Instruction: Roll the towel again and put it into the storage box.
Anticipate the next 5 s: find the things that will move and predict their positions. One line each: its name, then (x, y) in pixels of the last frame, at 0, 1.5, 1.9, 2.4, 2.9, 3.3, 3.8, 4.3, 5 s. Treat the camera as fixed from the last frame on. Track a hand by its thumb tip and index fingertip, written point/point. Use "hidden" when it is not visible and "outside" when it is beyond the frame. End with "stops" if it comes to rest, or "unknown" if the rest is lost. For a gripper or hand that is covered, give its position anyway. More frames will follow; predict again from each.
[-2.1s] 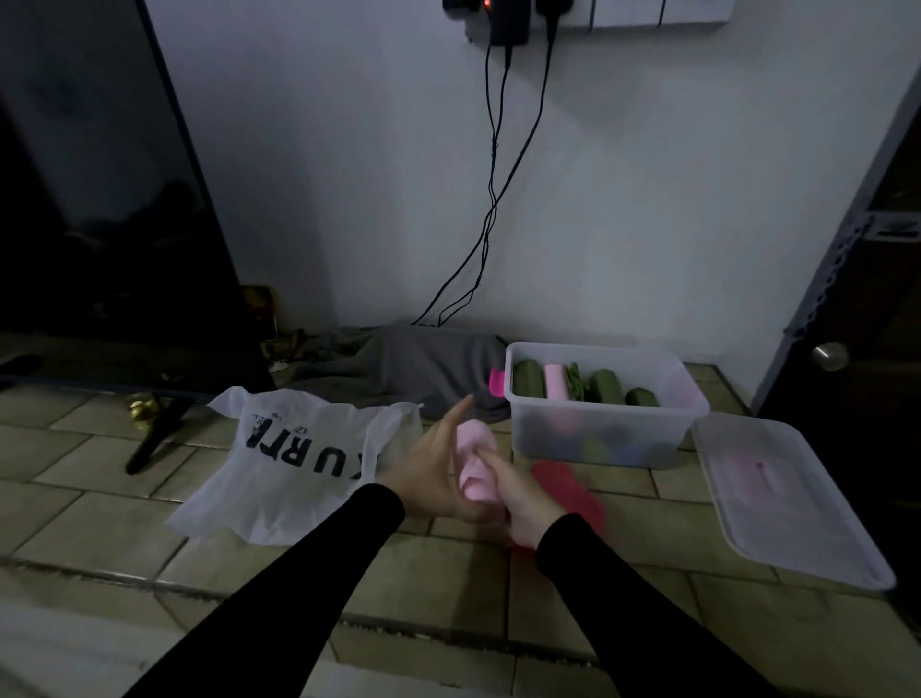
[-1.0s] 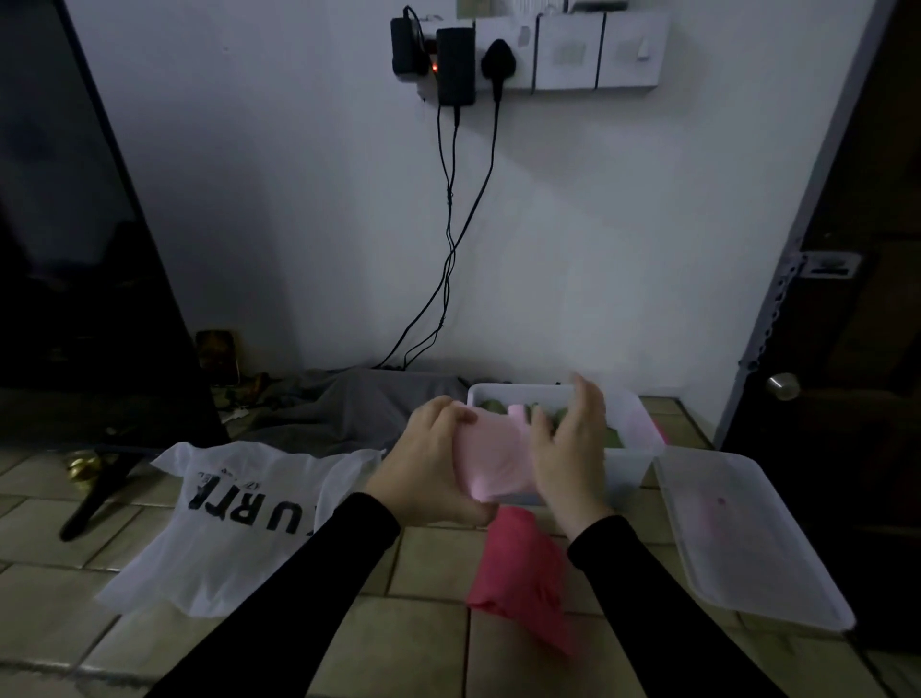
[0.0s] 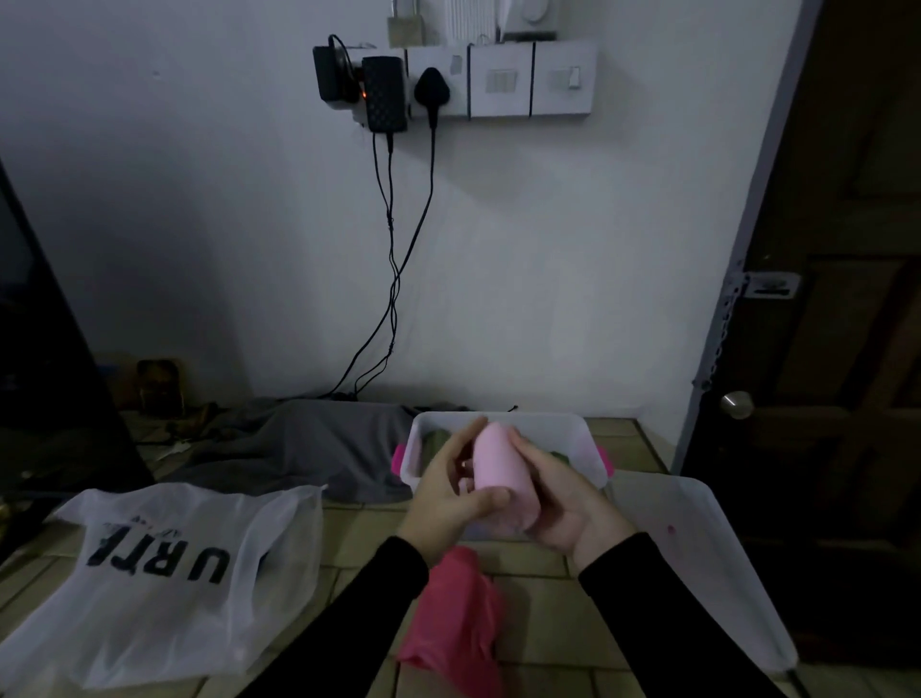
light pink towel: (504, 475) (498, 422) (509, 435) (510, 434) (532, 451) (534, 451) (531, 456) stops
left hand: (515, 505)/(492, 425) (502, 442)/(494, 438) (510, 439)/(501, 442) (528, 458)/(518, 442) (550, 465)/(529, 449) (547, 450)/(530, 457) (536, 461)/(525, 461) (441, 662)/(485, 542) (435, 683)/(475, 541)
right hand: (504, 429)/(468, 457) (577, 454)/(586, 436) (575, 455)/(585, 432) (581, 455)/(590, 429) (577, 444)/(586, 430) (586, 460)/(594, 431) (581, 466)/(590, 440) (473, 581)/(481, 608) (469, 567)/(463, 579)

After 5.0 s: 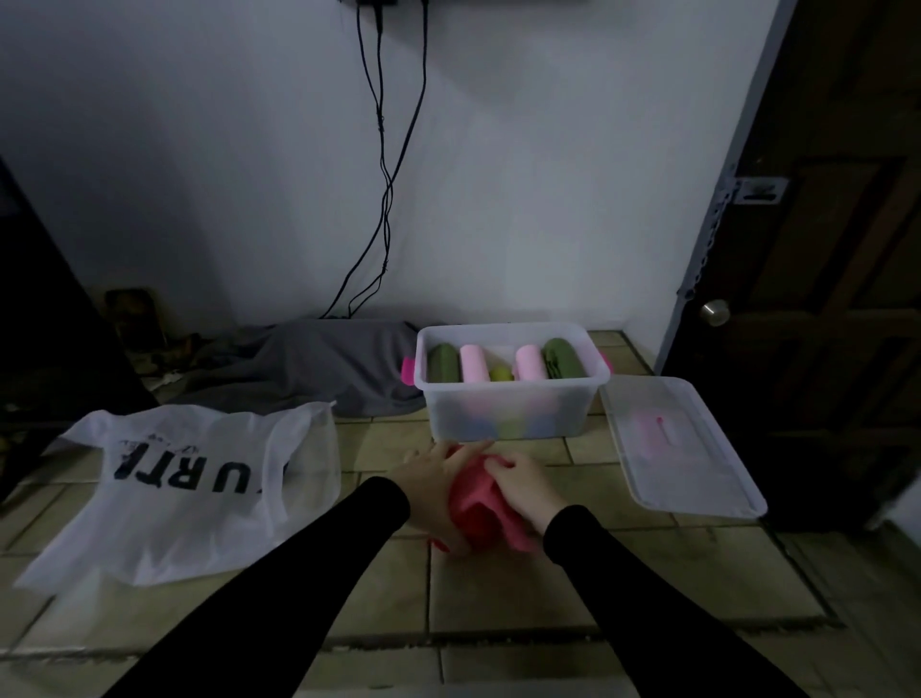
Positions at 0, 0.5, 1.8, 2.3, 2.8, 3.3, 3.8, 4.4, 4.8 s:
coral red towel: (482, 501) (490, 454) (506, 345) (538, 357) (567, 343) (518, 329) (511, 360) stops
left hand: (465, 553)/(490, 437) (474, 516)/(471, 381) (530, 401)/(488, 303) (582, 403)/(535, 323) (564, 359)/(570, 335) (511, 323)/(516, 340) (500, 362)/(490, 359) (511, 347)/(508, 341) (682, 500)/(679, 477)
right hand: (485, 459)/(479, 471) (527, 396)/(520, 411) (548, 315)/(554, 303) (532, 312)/(516, 324) (537, 324)/(536, 328) (564, 326)/(577, 315) (576, 365)/(588, 335) (576, 353)/(588, 335) (708, 409)/(714, 417)

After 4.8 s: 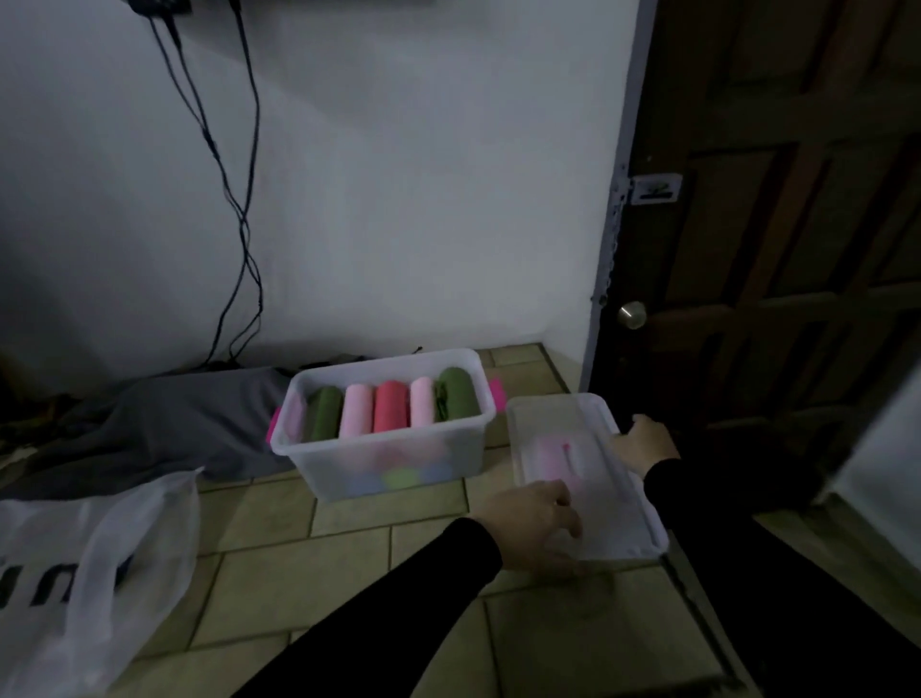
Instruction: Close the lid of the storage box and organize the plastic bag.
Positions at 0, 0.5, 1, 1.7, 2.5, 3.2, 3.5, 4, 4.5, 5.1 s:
clear lid with pink handle: (580, 472) (570, 437) (408, 398) (389, 393) (387, 394) (418, 401) (439, 376) (451, 332) (448, 315) (448, 324)
clear storage box with pink latches: (386, 427) (386, 427) (386, 427) (386, 427) (380, 435) (414, 442) (438, 412) (453, 362) (450, 345) (452, 354)
left hand: (573, 552)/(576, 521) (513, 506)/(529, 495) (283, 426)/(291, 404) (304, 416)/(286, 410) (308, 418)/(291, 410) (400, 449)/(319, 399) (421, 415)/(352, 371) (443, 366)/(381, 327) (437, 345)/(390, 319) (292, 423)/(277, 439)
right hand: (613, 432)/(623, 438) (606, 402)/(593, 407) (463, 396)/(518, 368) (432, 388)/(477, 381) (450, 390)/(495, 338) (454, 401)/(515, 377) (455, 401)/(522, 361) (458, 358)/(517, 324) (454, 338)/(509, 309) (336, 418)/(347, 409)

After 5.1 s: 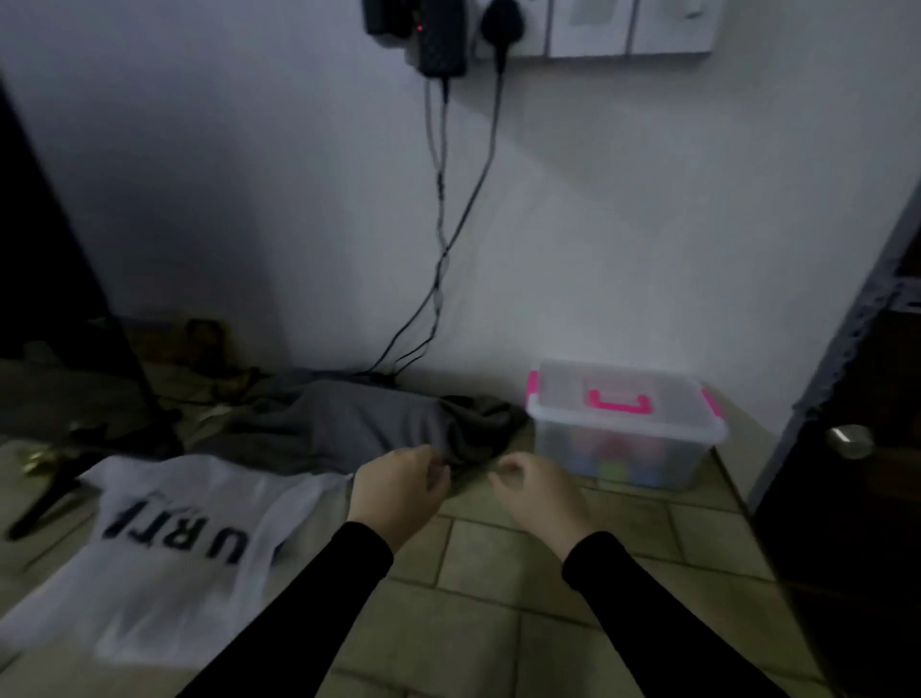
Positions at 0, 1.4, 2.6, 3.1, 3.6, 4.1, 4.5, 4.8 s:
white KURTA plastic bag: (180, 550) (501, 506) (548, 588) (579, 600) (572, 611) (592, 554) (580, 547) (566, 572)
left hand: (446, 469)/(428, 480) (383, 497)/(360, 530) (481, 594)/(450, 563) (483, 638)/(477, 553) (425, 603)/(448, 613) (483, 565)/(480, 552) (499, 576)/(488, 588) (488, 578)/(478, 593)
right hand: (488, 476)/(498, 467) (595, 510)/(575, 521) (588, 640)/(625, 580) (531, 692)/(567, 611) outside (640, 685)/(649, 688) (698, 608)/(688, 661) (676, 611)/(693, 647)

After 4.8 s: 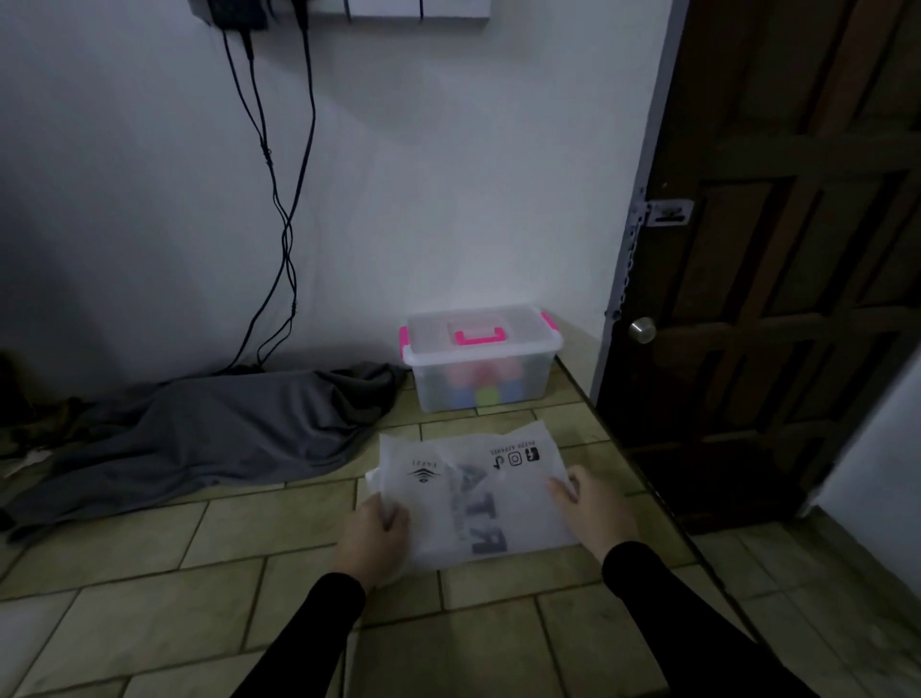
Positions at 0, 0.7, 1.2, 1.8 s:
white KURTA plastic bag: (472, 496) (452, 503) (450, 503) (449, 511)
left hand: (402, 509)/(396, 523) (437, 500)/(403, 463) (428, 494)/(402, 466) (429, 501)/(403, 474)
right hand: (551, 477)/(567, 498) (441, 510)/(451, 454) (443, 510)/(447, 457) (440, 517)/(453, 466)

